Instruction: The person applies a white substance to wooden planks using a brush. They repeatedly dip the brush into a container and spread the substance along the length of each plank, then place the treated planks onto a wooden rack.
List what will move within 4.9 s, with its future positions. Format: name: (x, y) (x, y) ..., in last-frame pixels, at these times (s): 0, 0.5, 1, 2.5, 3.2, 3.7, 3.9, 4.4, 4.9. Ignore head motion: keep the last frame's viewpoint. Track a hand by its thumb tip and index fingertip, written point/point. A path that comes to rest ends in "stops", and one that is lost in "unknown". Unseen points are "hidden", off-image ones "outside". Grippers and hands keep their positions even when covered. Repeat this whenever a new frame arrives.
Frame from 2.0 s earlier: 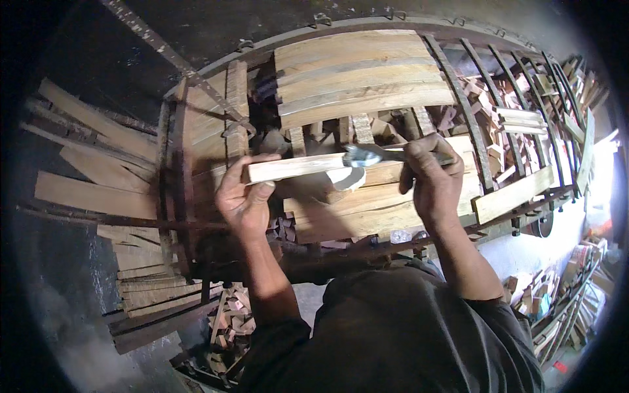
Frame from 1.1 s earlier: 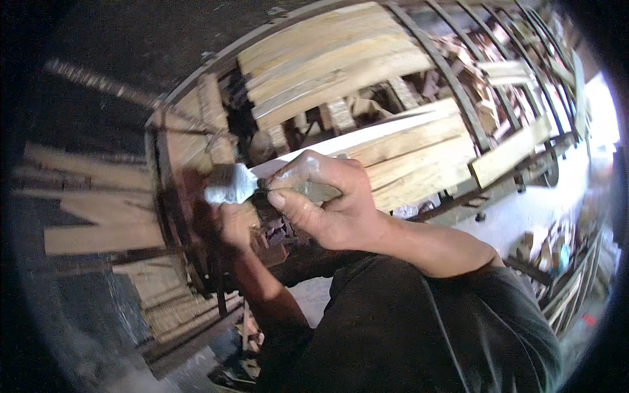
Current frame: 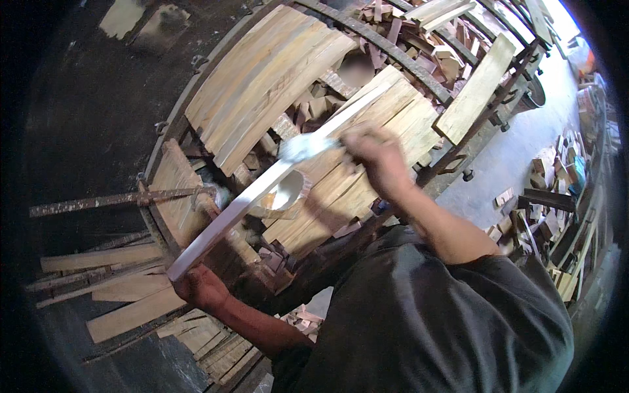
glue brush: (316, 145) (383, 100) (344, 134) (380, 103) (365, 107) (397, 83) (401, 83) (279, 145) (161, 241)
narrow pale wooden plank: (275, 175) (296, 154) (292, 153) (294, 141) (291, 146) (292, 148) (289, 153) (246, 188) (280, 145)
left hand: (190, 270)/(178, 261) (185, 265)/(171, 259) (175, 268)/(165, 251) (160, 259)/(146, 245) (163, 268)/(151, 253) (164, 267)/(151, 252) (166, 270)/(153, 261) (188, 257)/(167, 247) (185, 249)/(170, 231)
right hand: (348, 141)/(343, 140) (403, 99)/(398, 99) (365, 139)/(359, 138) (400, 95)/(399, 106) (381, 106)/(383, 108) (406, 83)/(408, 84) (411, 85)/(414, 85) (301, 142)/(306, 136) (178, 232)/(172, 225)

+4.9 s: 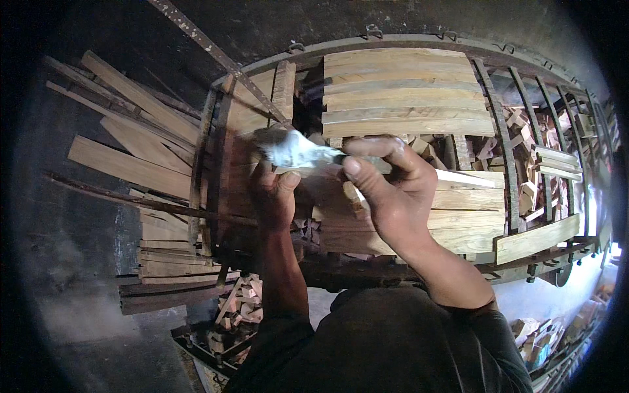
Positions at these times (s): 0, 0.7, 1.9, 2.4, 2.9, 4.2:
glue brush: (316, 153) (478, 205) (431, 142) (426, 128) (423, 134) (466, 182)
plastic glue container with handle: (354, 195) (354, 195) (354, 195) (354, 195) (354, 195) (368, 187)
narrow pale wooden plank: (452, 178) (390, 159) (408, 167) (405, 151) (399, 154) (409, 139)
left hand: (295, 172)/(279, 141) (277, 140)/(272, 131) (322, 164)/(317, 161) (327, 154)/(320, 149) (319, 150)/(322, 152) (357, 179)/(353, 172)
right hand: (348, 165)/(348, 154) (483, 219)/(480, 216) (441, 154)/(443, 152) (436, 139)/(437, 138) (434, 151)/(436, 155) (476, 197)/(476, 204)

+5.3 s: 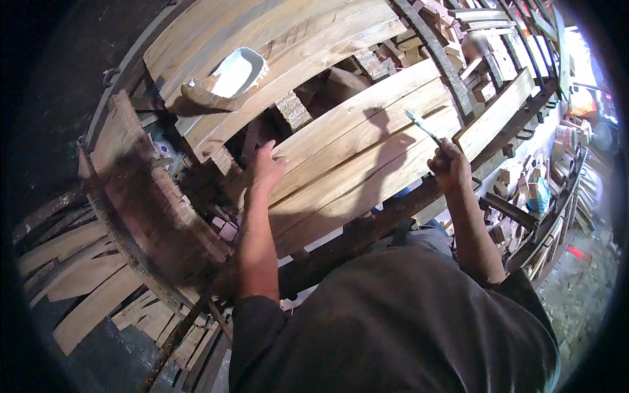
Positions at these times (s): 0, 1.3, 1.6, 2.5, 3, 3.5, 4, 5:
glue brush: (425, 128) (431, 141) (434, 145) (442, 163) (438, 162) (432, 163) (443, 170) (400, 139)
wide knotty wooden plank: (339, 120) (347, 145) (344, 151) (352, 150) (339, 164) (341, 161) (329, 141) (352, 183)
left hand: (285, 159)/(273, 143) (285, 182)/(284, 161) (296, 196)/(293, 174) (360, 167)/(336, 137) (349, 211)/(345, 194) (253, 232)/(240, 206) (233, 212)/(222, 195) (266, 268)/(247, 256)
right hand: (446, 140)/(445, 144) (451, 152)/(449, 156) (454, 158)/(452, 160) (460, 181)/(458, 184) (457, 181)/(456, 182) (450, 181)/(451, 183) (461, 186)/(459, 188) (401, 162)/(393, 152)

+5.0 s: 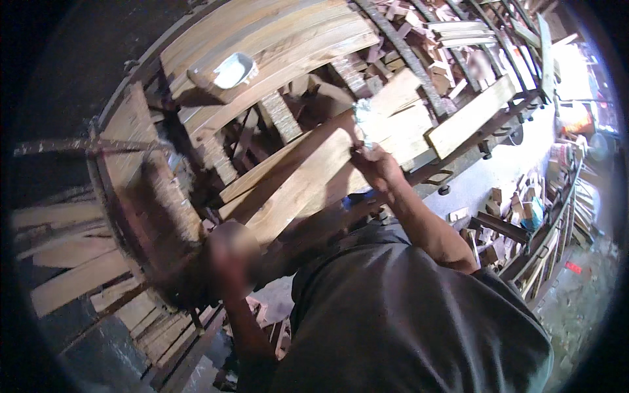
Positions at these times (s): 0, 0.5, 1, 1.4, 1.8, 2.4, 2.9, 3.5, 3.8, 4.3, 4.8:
glue brush: (366, 130) (405, 160) (428, 171) (425, 163) (420, 164) (414, 164) stops
wide knotty wooden plank: (319, 167) (321, 149) (313, 130) (305, 134) (300, 137) (316, 130) (301, 114) (296, 113) stops
narrow wooden strip: (285, 157) (285, 157) (285, 157) (285, 157) (285, 157) (285, 157) (285, 157) (285, 157) (314, 148) (307, 142) (298, 136)
left hand: (235, 246)/(221, 233) (245, 195)/(234, 182) (257, 165)/(251, 150) (268, 181)/(264, 170) (301, 176)/(300, 166) (289, 160)/(286, 133) (263, 134)/(260, 120) (305, 182)/(297, 163) (295, 174)/(290, 155) (271, 171)/(267, 156) (274, 176)/(266, 159)
right hand: (366, 150)/(360, 143) (406, 184)/(405, 180) (425, 194)/(425, 190) (422, 190)/(422, 185) stops

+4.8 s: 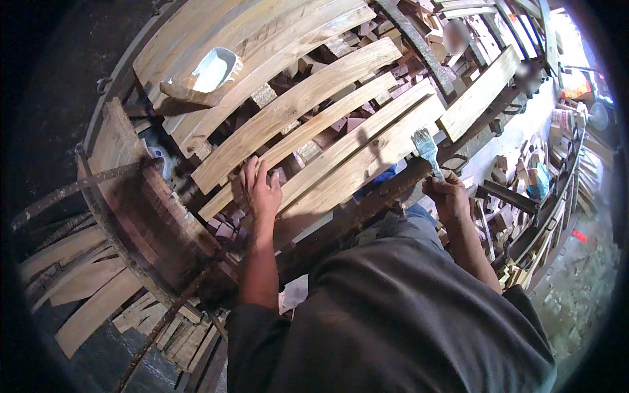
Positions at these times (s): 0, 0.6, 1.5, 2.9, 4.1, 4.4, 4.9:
glue brush: (429, 153) (431, 151) (431, 154) (246, 56) (240, 59) (269, 57) (311, 34)
wide knotty wooden plank: (293, 103) (285, 111) (296, 112) (319, 151) stops
narrow wooden strip: (300, 136) (307, 130) (307, 130) (289, 114) (270, 138) (277, 139) (262, 207)
left hand: (278, 176)/(266, 160) (306, 141)/(293, 106) (282, 162)/(285, 144) (271, 160)/(267, 144) (218, 226)/(208, 221) (213, 239)/(204, 233) (212, 278)/(196, 270)
right hand: (434, 179)/(435, 173) (438, 177)/(436, 175) (438, 183)/(439, 175) (272, 53)/(272, 46) (256, 41)/(257, 47) (290, 42)/(288, 47) (351, 40)/(340, 43)

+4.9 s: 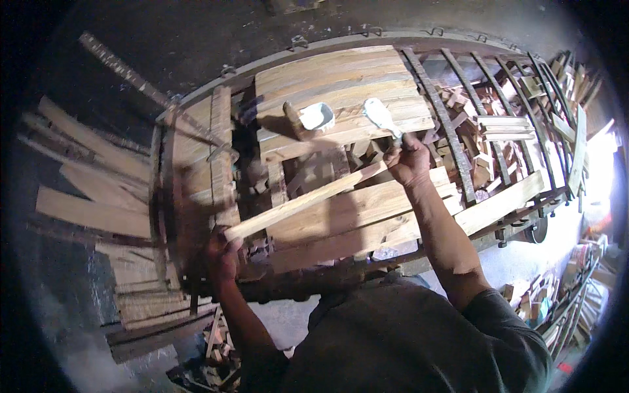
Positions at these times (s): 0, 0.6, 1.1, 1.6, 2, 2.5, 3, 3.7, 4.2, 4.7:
glue brush: (385, 122) (414, 181) (402, 215) (369, 228) (345, 230) (339, 234) (350, 241) (337, 251) (341, 255) (350, 257)
narrow wooden strip: (319, 195) (350, 239) (358, 237) (337, 234) (321, 230) (322, 244) (325, 257) (343, 246) (349, 244) (332, 262)
left hand: (238, 241)/(231, 229) (281, 312)/(264, 301) (270, 318)/(259, 308) (244, 304)/(230, 289) (231, 292)/(221, 283) (239, 315)/(227, 301) (229, 332)/(218, 311) (232, 306)/(219, 288) (224, 304)/(210, 281) (234, 315)/(213, 292)
right hand: (406, 134)/(399, 133) (435, 194)/(429, 195) (428, 224)/(421, 224) (401, 233)/(392, 231) (378, 234)/(368, 232) (374, 230)/(355, 228) (383, 236)/(371, 237) (371, 246)/(362, 250) (375, 251)/(362, 250) (387, 252)/(374, 251)

